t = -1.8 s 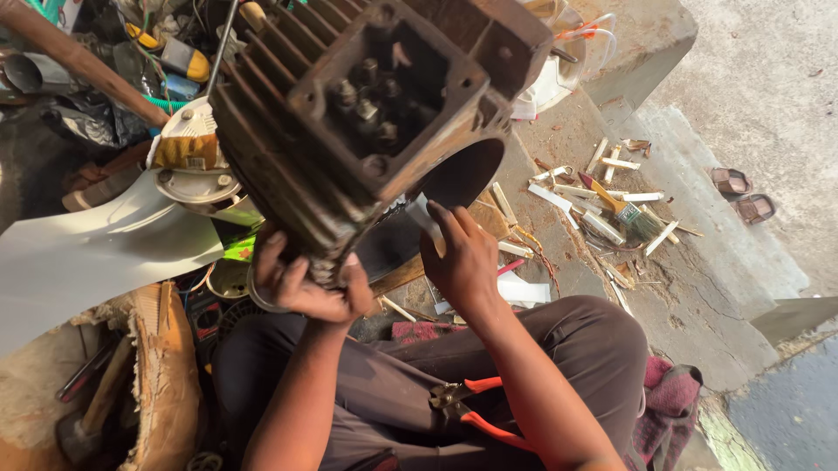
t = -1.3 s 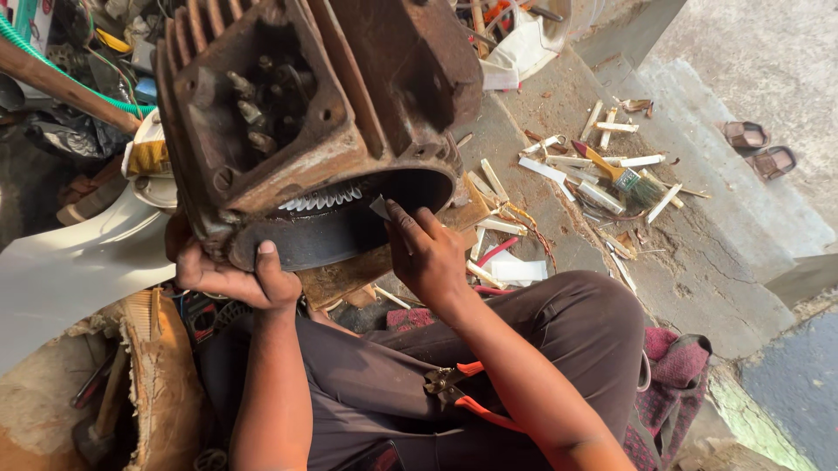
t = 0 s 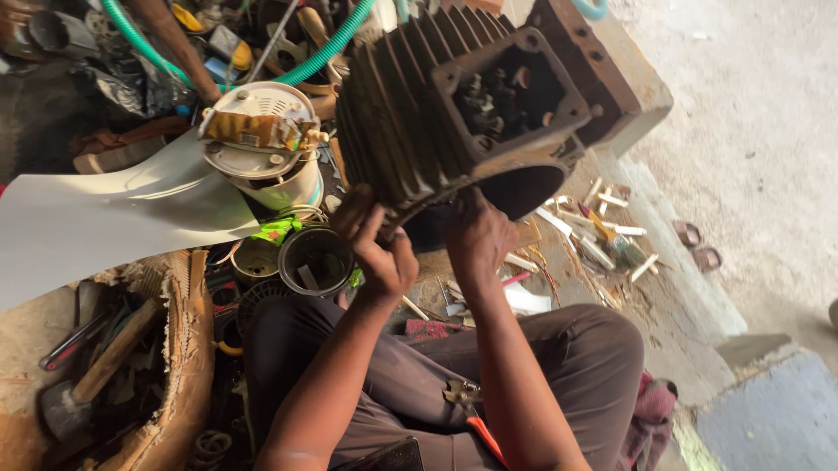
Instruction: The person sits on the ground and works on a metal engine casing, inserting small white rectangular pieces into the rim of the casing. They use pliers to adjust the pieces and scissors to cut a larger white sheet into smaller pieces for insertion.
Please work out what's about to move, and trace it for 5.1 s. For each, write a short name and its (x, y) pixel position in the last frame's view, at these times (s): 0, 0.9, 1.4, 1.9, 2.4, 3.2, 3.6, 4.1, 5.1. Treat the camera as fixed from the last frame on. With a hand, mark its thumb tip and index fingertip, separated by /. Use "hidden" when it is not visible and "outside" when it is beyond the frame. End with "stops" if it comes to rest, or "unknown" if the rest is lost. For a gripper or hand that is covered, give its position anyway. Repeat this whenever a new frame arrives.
rusty finned metal engine casing: (471, 124) (472, 118) (473, 117) (471, 115) (468, 116) (454, 124) (445, 127) (449, 125) (404, 125)
left hand: (391, 225)/(377, 202) (400, 229)/(382, 206) (399, 229)/(382, 207) (397, 228)/(381, 207) (393, 231)/(378, 207) (384, 236)/(357, 219) (372, 241)/(347, 221) (377, 240)/(351, 221) (318, 67)/(325, 53)
right hand: (462, 196)/(464, 194) (460, 197)/(467, 184) (456, 200)/(460, 202) (459, 199)/(461, 203) (461, 207)/(459, 206) (445, 208)/(451, 202) (447, 205)/(450, 192) (446, 205)/(453, 195) (441, 204)/(444, 190)

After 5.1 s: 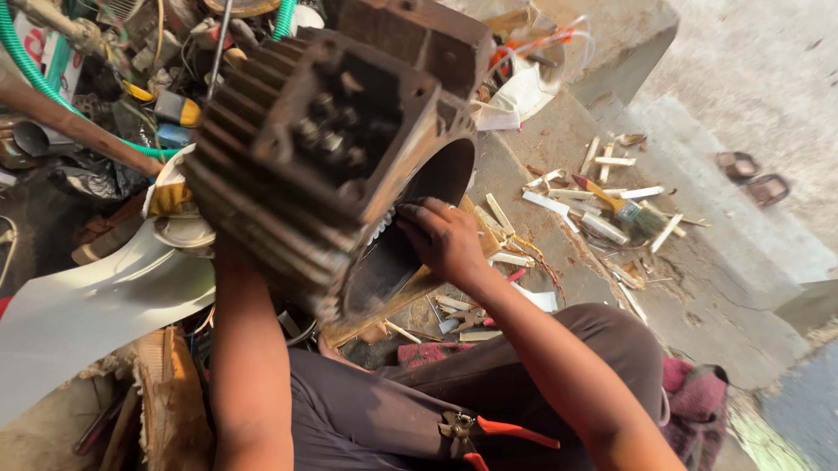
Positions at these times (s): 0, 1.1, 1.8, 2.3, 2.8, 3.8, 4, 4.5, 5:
rusty finned metal engine casing: (340, 150) (281, 202) (294, 201) (310, 181) (349, 166) (346, 166) stops
left hand: (223, 123)/(234, 102) (259, 135)/(251, 105) (264, 126)/(252, 90) (268, 124)/(255, 84) (276, 130)/(259, 85) (293, 133)/(269, 84) (295, 133)/(267, 83) stops
right hand: (401, 224)/(400, 210) (391, 285)/(375, 253) (397, 280)/(378, 253) (394, 257)/(390, 238) (412, 244)/(402, 230) (410, 240)/(406, 225) (410, 241)/(407, 230) (410, 236)/(404, 221) (408, 233)/(402, 222)

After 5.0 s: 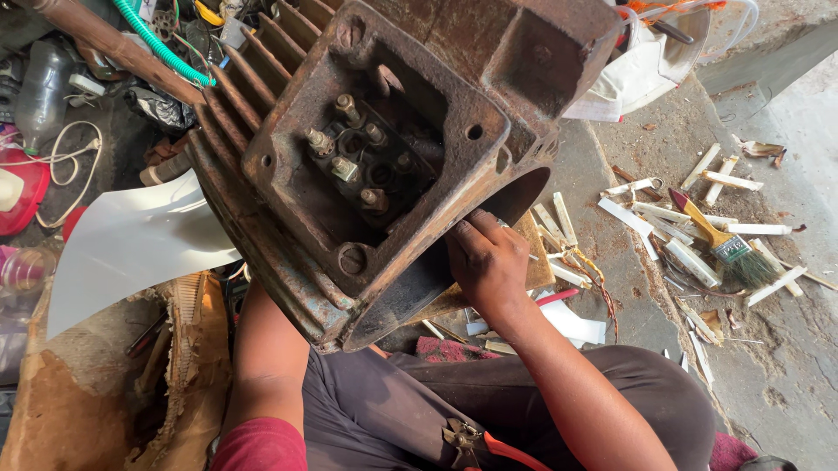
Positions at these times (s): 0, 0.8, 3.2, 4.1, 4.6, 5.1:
rusty finned metal engine casing: (386, 150) (385, 149) (374, 164) (424, 141) (419, 134) (401, 154)
left hand: (342, 111)/(311, 37) (346, 118)/(310, 39) (301, 282)/(245, 247) (372, 267)/(356, 209) (373, 268)/(361, 204) (460, 396)/(436, 366)
right hand: (450, 230)/(445, 217) (438, 242)/(439, 226) outside (458, 233)/(461, 204) (470, 247)/(471, 236) (534, 357)/(539, 357)

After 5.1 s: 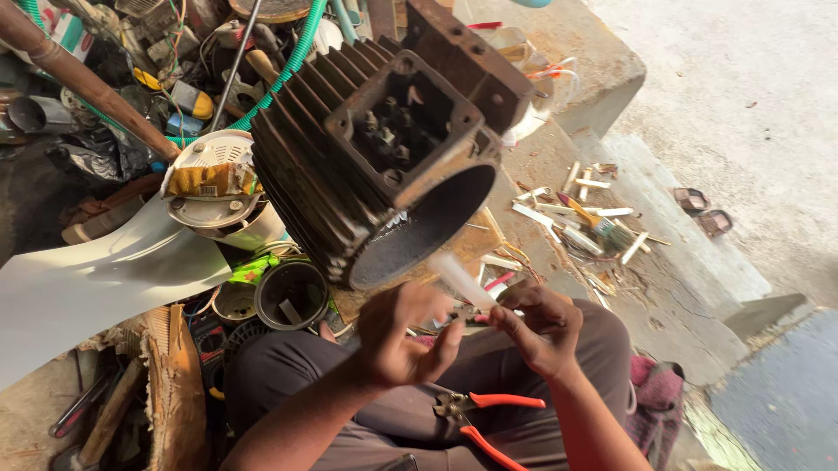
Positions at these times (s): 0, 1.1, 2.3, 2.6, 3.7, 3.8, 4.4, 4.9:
small white rectangular strip: (461, 281) (448, 316) (478, 308) (464, 324) (470, 329) (468, 329) (457, 313) (454, 299)
left hand: (462, 320)/(444, 293) (444, 295)/(448, 290) (463, 302)/(468, 279) (454, 296)/(460, 289) (461, 309)/(463, 297) (457, 305)/(462, 297) (448, 299)/(453, 295) (445, 296)/(450, 290)
right hand: (500, 310)/(503, 309) (506, 311)/(505, 287) (497, 289)/(495, 276) (477, 299)/(474, 291) (475, 301)/(474, 293) (472, 303)/(472, 294) (461, 300)/(465, 295) (465, 300)/(464, 298)

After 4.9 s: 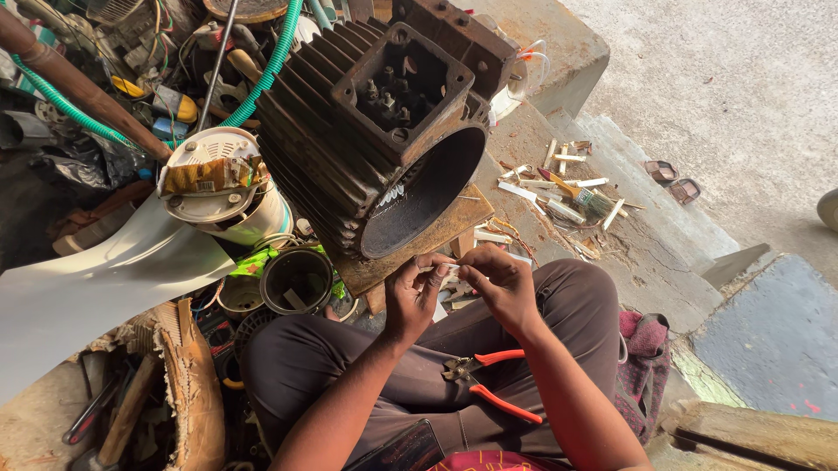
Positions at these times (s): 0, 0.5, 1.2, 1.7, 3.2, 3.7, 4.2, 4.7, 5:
small white rectangular strip: (453, 271) (454, 270) (455, 274) (452, 274) (435, 227) (456, 220) (456, 218) stops
pliers with orange-red handles: (481, 375) (481, 375) (481, 375) (481, 375) (567, 244) (529, 230) (524, 224) stops
left hand: (444, 268)/(448, 263) (452, 272)/(453, 268) (447, 269)/(450, 268) (450, 266)/(449, 254) (468, 241)/(479, 212) (456, 250)/(451, 219) (462, 259)/(459, 241) (467, 248)/(465, 229) (461, 254)/(465, 230)
right hand: (463, 271)/(462, 269) (464, 278)/(465, 270) (460, 276)/(463, 273) (459, 292)/(462, 282) (520, 235)/(521, 226) (489, 235)/(484, 218) stops

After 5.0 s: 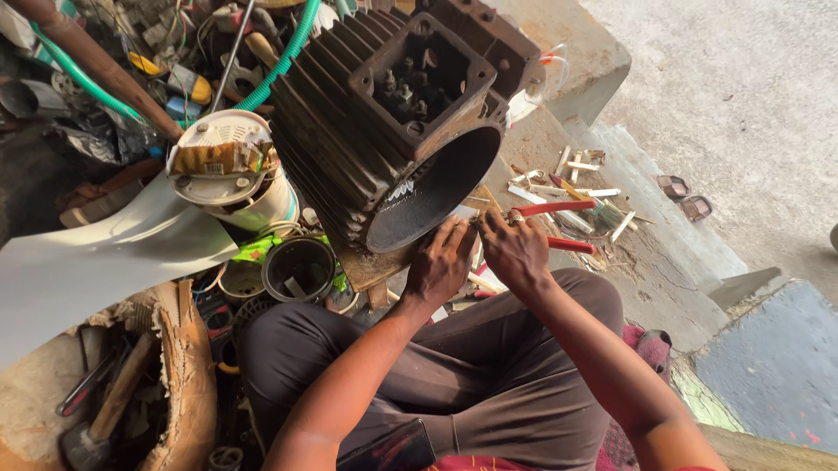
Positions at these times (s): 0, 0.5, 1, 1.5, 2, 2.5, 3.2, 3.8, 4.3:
small white rectangular strip: (465, 213) (467, 213) (467, 211) (467, 212) hidden hidden hidden hidden (454, 236)
pliers with orange-red handles: (530, 225) (540, 225) (536, 222) (536, 223) (536, 223) (535, 226) (531, 232) (521, 256) (507, 350)
left hand: (465, 256)/(470, 231) (465, 248)/(471, 224) (464, 249)/(474, 227) (464, 235)/(469, 217) (468, 227)/(476, 205) (472, 219)/(469, 202) (469, 219)/(468, 205) (461, 224)/(471, 199) (470, 265)/(480, 261)
right hand: (493, 236)/(485, 220) (498, 220)/(489, 208) (496, 232)/(482, 216) (501, 234)/(489, 214) (498, 232)/(483, 211) (499, 235)/(486, 212) (492, 241)/(482, 220) (482, 268)/(472, 241) (463, 359)/(464, 354)

